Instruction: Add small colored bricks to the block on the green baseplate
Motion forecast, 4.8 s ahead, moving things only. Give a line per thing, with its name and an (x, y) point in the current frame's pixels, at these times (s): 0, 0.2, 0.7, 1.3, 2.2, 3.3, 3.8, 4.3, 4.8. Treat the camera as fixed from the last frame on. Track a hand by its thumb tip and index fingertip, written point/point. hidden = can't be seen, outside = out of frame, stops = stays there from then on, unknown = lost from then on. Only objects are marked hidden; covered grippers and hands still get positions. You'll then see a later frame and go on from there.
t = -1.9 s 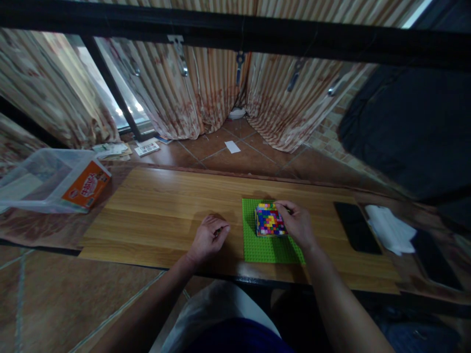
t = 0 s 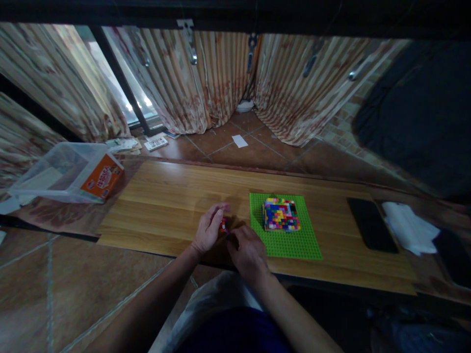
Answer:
small pale pink brick: hidden (227, 233) (265, 219) (290, 201) (286, 200) (282, 201) hidden hidden hidden
left hand: (222, 211)/(228, 207) (219, 210)/(226, 205) (232, 222)/(235, 211) (232, 221)/(235, 213) (233, 220)/(235, 213) (232, 220)/(236, 214) (227, 214)/(233, 211) (217, 209)/(222, 202) (219, 210)/(223, 202)
right hand: (230, 240)/(228, 237) (229, 237)/(227, 237) (268, 226)/(264, 221) (291, 199)/(290, 200) (283, 199)/(282, 200) (282, 198)/(276, 200) (292, 195)/(286, 195) (228, 236)/(226, 233) (238, 232)/(234, 231)

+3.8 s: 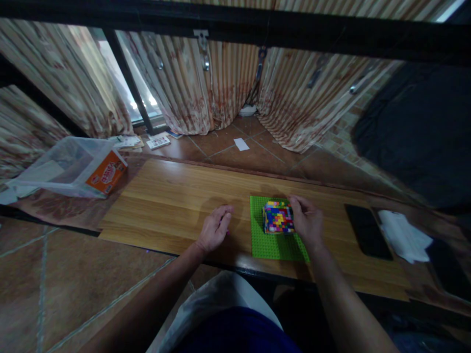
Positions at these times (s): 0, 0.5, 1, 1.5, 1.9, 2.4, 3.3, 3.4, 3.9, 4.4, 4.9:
small red brick: hidden (228, 232) (237, 230) (293, 212) (300, 207) (289, 202) (288, 203) (288, 203) hidden hidden hidden
left hand: (229, 214)/(235, 211) (219, 209)/(224, 202) (221, 209)/(226, 203) (225, 211)/(227, 203) (226, 210)/(228, 203) (227, 210)/(229, 204) (226, 210)/(228, 204) (226, 210)/(228, 204) (220, 208)/(223, 201) (219, 208)/(222, 200) (224, 209)/(227, 202)
right hand: (293, 198)/(287, 199) (229, 236)/(227, 233) (240, 231)/(235, 231) (297, 213)/(293, 208) (302, 208)/(298, 206) (292, 203)/(284, 197) (291, 206)/(285, 187) (290, 205)/(285, 189) (234, 218)/(228, 215) (225, 219)/(224, 220) (233, 213)/(228, 211)

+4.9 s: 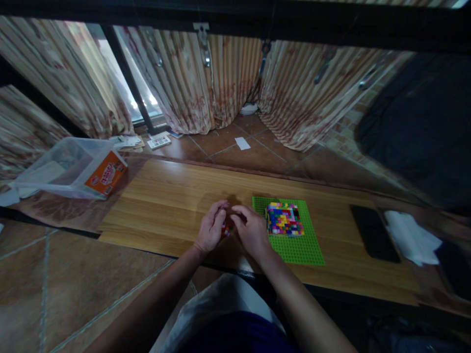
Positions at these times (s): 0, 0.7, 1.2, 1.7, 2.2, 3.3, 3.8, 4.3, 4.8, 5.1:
small green brick: (230, 212) (300, 204) (295, 206) (295, 205) hidden hidden hidden hidden hidden hidden
small white brick: hidden hidden hidden hidden hidden (247, 232) (232, 234) hidden hidden hidden
small pink brick: hidden hidden hidden hidden hidden hidden (269, 226) (281, 213) (272, 207) (272, 206)
left hand: (225, 211)/(228, 204) (228, 211)/(229, 205) (228, 211)/(229, 205) (228, 212)/(229, 205) (226, 211)/(229, 204) (225, 212)/(230, 205) (227, 213)/(230, 206) (238, 229)/(242, 217) stops
right hand: (234, 215)/(229, 212) (306, 207)/(303, 205) (299, 206)/(293, 205) (298, 205)/(293, 206) (288, 216)/(281, 212) (249, 234)/(247, 233) (269, 229)/(265, 225) (282, 212)/(280, 212) (272, 206)/(269, 206) (274, 207)/(271, 207)

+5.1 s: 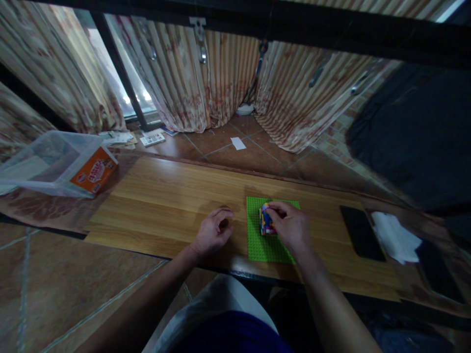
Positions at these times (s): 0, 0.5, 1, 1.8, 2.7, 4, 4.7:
small magenta brick: hidden hidden hidden hidden (228, 224) (269, 206) (271, 207)
left hand: (231, 227)/(236, 218) (230, 227)/(235, 219) (230, 227)/(235, 219) (222, 236)/(231, 209) (224, 228)/(228, 227) (223, 225)/(226, 224) (223, 224)/(226, 223)
right hand: (268, 208)/(265, 207) (270, 208)/(263, 209) (269, 208)/(263, 210) (230, 226)/(223, 223) (230, 226)/(223, 226) (273, 207)/(265, 206) (273, 209)/(269, 209)

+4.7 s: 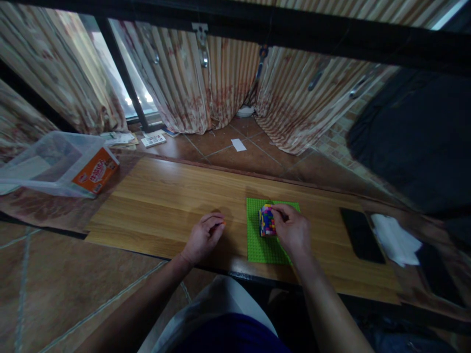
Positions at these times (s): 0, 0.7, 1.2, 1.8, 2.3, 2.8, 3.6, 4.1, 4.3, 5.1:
small orange brick: (224, 224) (224, 224) (224, 224) (223, 225) (222, 224) (225, 226) (260, 219) (274, 209) stops
right hand: (273, 210)/(269, 210) (275, 210)/(271, 209) (274, 209)/(270, 204) (273, 212)/(267, 206) (274, 213)/(268, 207) (231, 236)/(223, 227) (264, 222)/(258, 219) (278, 210)/(270, 209) stops

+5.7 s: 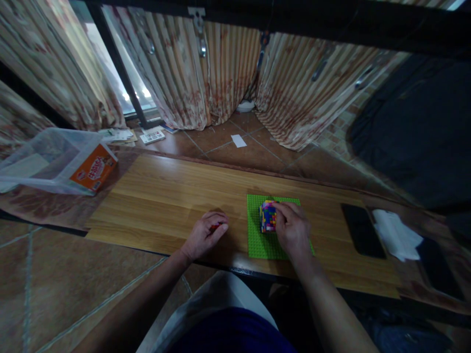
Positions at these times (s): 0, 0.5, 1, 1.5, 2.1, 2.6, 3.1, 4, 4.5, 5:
small dark green brick: hidden hidden hidden hidden hidden (227, 225) (281, 209) (276, 204) stops
left hand: (227, 227)/(229, 226) (227, 227)/(229, 226) (227, 227)/(229, 226) (227, 228)/(229, 226) (216, 220)/(223, 214) (215, 218)/(222, 212) (225, 229)/(228, 218) (225, 228)/(228, 220) (225, 228)/(228, 220) (223, 224)/(227, 218)
right hand: (279, 211)/(269, 205) (279, 211)/(268, 204) (276, 211)/(265, 205) (278, 212)/(268, 204) (232, 233)/(226, 228) (230, 227)/(224, 226) (284, 213)/(280, 209) (281, 206)/(272, 205) (280, 204)/(276, 203) (282, 205)/(279, 203)

